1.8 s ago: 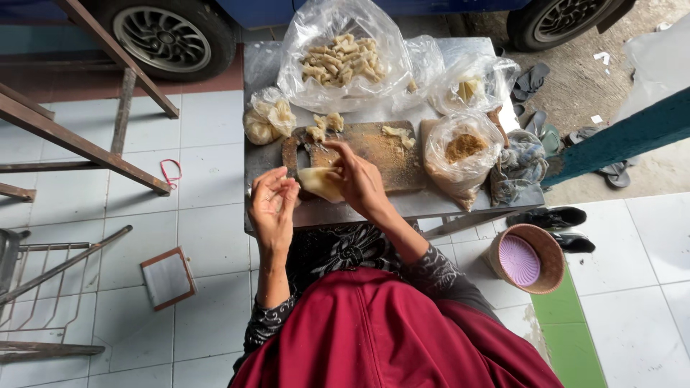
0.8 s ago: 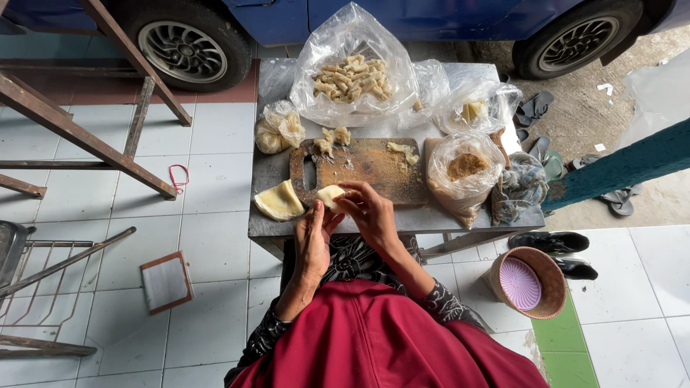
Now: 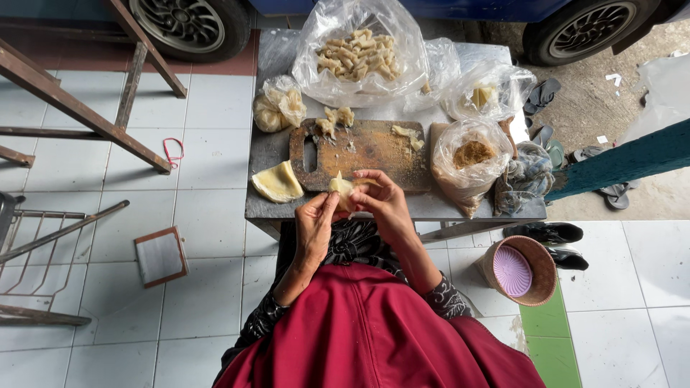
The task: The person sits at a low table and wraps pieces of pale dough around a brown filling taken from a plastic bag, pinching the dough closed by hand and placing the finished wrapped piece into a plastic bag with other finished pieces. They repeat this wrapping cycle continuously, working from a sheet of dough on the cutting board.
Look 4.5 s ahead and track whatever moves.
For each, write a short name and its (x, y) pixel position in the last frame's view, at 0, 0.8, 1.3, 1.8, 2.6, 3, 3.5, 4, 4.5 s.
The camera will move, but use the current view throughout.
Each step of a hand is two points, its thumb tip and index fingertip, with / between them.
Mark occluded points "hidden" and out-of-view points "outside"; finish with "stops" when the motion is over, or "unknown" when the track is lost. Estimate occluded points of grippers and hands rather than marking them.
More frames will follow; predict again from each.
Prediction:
thin pale dough wrapper: (342, 191) (296, 176) (342, 187) (300, 180) (339, 191) (348, 163) stops
thin pale dough wrapper: hidden hidden (344, 185) (380, 160) (348, 163) hidden hidden hidden hidden
left hand: (335, 195)/(347, 196) (281, 186)/(290, 176) (343, 194)/(351, 192) (293, 188)/(298, 179) (335, 185)/(336, 183) (341, 166)/(338, 154) (350, 182)/(350, 174) stops
right hand: (354, 195)/(355, 174) (352, 172)/(353, 150) (356, 194)/(355, 188) (381, 163)/(382, 157) (356, 192)/(361, 162) (363, 171)/(367, 147) (372, 137)/(351, 116) (392, 130)/(366, 129) (377, 176)/(347, 154)

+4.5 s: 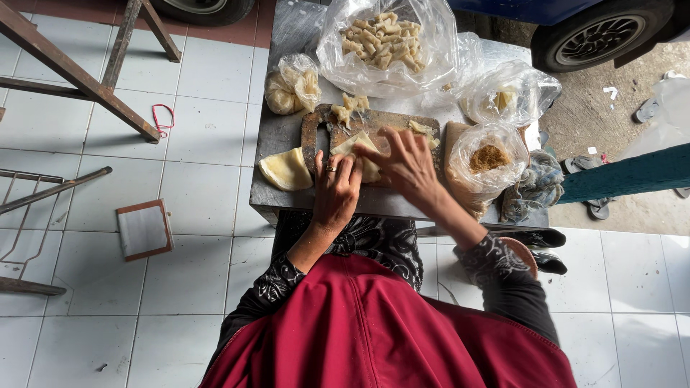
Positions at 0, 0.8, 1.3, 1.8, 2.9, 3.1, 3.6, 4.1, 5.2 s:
left hand: (354, 175)/(356, 160) (355, 170)/(356, 162) (356, 169)/(356, 162) (352, 173)/(353, 169) (351, 172)/(353, 167) (351, 171)/(353, 168) (334, 166)/(338, 155) (319, 171)/(311, 162) (330, 163)/(325, 162)
right hand: (381, 168)/(354, 144) (380, 106)/(351, 80) (405, 119)/(368, 101) (400, 138)/(361, 134) (373, 158)/(355, 144) (389, 164)/(361, 144) (458, 151)/(450, 137) (452, 158)/(458, 142) (353, 155)/(371, 146)

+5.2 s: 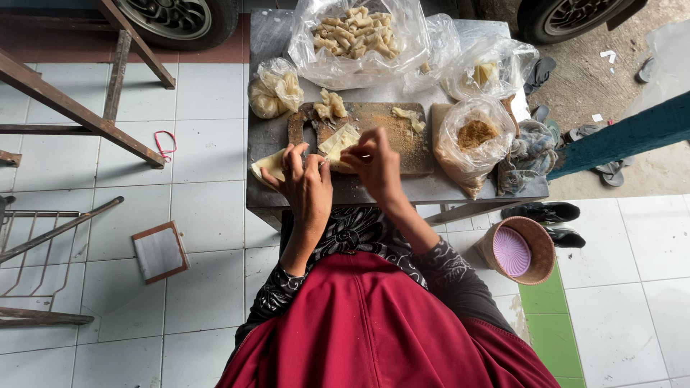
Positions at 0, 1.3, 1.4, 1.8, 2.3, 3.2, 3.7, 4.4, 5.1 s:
left hand: (326, 163)/(320, 162) (342, 165)/(336, 153) (342, 166)/(337, 154) (346, 167)/(343, 163) (342, 169)/(340, 168) (342, 178)/(342, 158) (344, 173)/(339, 170) (343, 162)/(346, 160) (344, 163)/(340, 161)
right hand: (347, 151)/(364, 141) (363, 163)/(380, 142) (364, 165)/(382, 144) (359, 160)/(373, 139) (351, 168)/(355, 149) (355, 180)/(358, 161) (353, 173)/(360, 158) (357, 164)/(360, 155) (353, 169)/(354, 159)

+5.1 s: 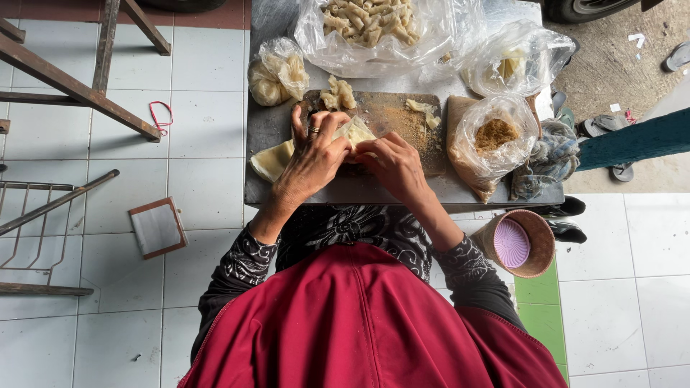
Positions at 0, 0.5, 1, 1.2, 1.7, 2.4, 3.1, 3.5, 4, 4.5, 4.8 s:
thin pale dough wrapper: (355, 138) (353, 138) (356, 136) (353, 136) (360, 135) (367, 127) hidden hidden hidden hidden hidden
left hand: (349, 151)/(345, 149) (354, 151)/(347, 146) (352, 146)/(346, 142) (349, 152)/(348, 144) (349, 138)/(345, 132) (346, 156)/(342, 144) (345, 149)/(332, 149) (325, 152)/(315, 151) (323, 147)/(314, 150) (334, 153)/(325, 152) (335, 148)/(329, 149)
right hand: (358, 159)/(360, 149) (356, 153)/(363, 144) (357, 149)/(363, 141) (357, 146)/(362, 137) (358, 144)/(366, 126) (358, 135)/(368, 120) outside (489, 114)/(505, 106) (462, 128)/(463, 126) (462, 117)/(485, 109) (350, 140)/(360, 134)

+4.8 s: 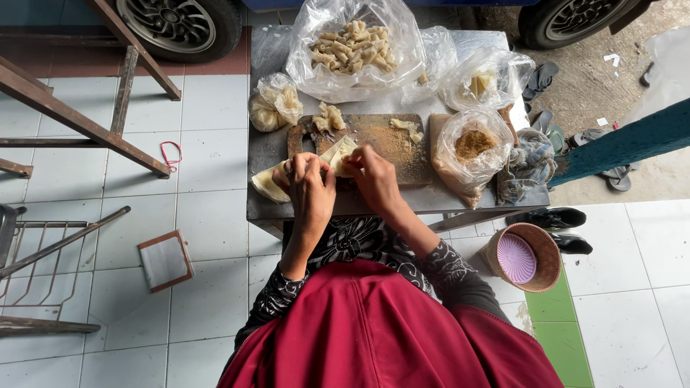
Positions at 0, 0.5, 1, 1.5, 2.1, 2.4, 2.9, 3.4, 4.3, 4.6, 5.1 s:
left hand: (332, 171)/(326, 171) (337, 166)/(333, 167) (347, 161)/(346, 155) (346, 176)/(346, 172) (345, 164)/(339, 164) (348, 171)/(343, 168) (340, 163)/(339, 161) (346, 166)/(340, 164) (345, 154)/(336, 154) (341, 154)/(340, 153) (338, 160)/(332, 143)
right hand: (345, 163)/(355, 156) (370, 160)/(381, 143) (367, 157)/(382, 140) (365, 166)/(369, 148) (355, 161)/(358, 138) (357, 167)/(361, 156) (353, 169)/(355, 160) (353, 167)/(355, 160) (352, 156)/(355, 147) (351, 156)/(357, 146) (342, 155)/(349, 146)

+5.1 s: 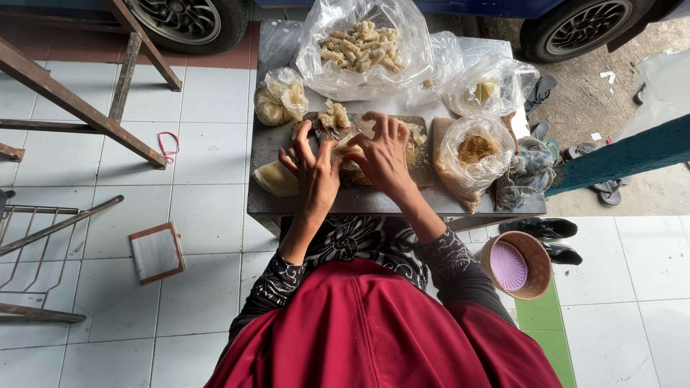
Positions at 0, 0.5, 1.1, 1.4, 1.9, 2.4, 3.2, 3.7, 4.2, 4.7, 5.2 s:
thin pale dough wrapper: (345, 151) (348, 164) (347, 170) (376, 69) hidden hidden hidden hidden hidden hidden hidden
left hand: (339, 159)/(334, 142) (347, 167)/(341, 159) (346, 175)/(336, 164) (321, 165)/(308, 152) (323, 160)/(315, 156) (320, 152)/(318, 156) (325, 147)/(326, 139) (345, 152)/(347, 133) (349, 156)/(350, 136) (354, 153)/(352, 148) (352, 147)/(348, 151)
right hand: (343, 155)/(350, 146) (353, 174)/(350, 166) (358, 174)/(357, 157) (388, 71)/(385, 67) (469, 139)/(470, 139) (462, 145)/(456, 138) (343, 158)/(348, 150) (370, 158)/(384, 136) (372, 155)/(389, 131) (364, 150)/(380, 124) (360, 173)/(366, 141)

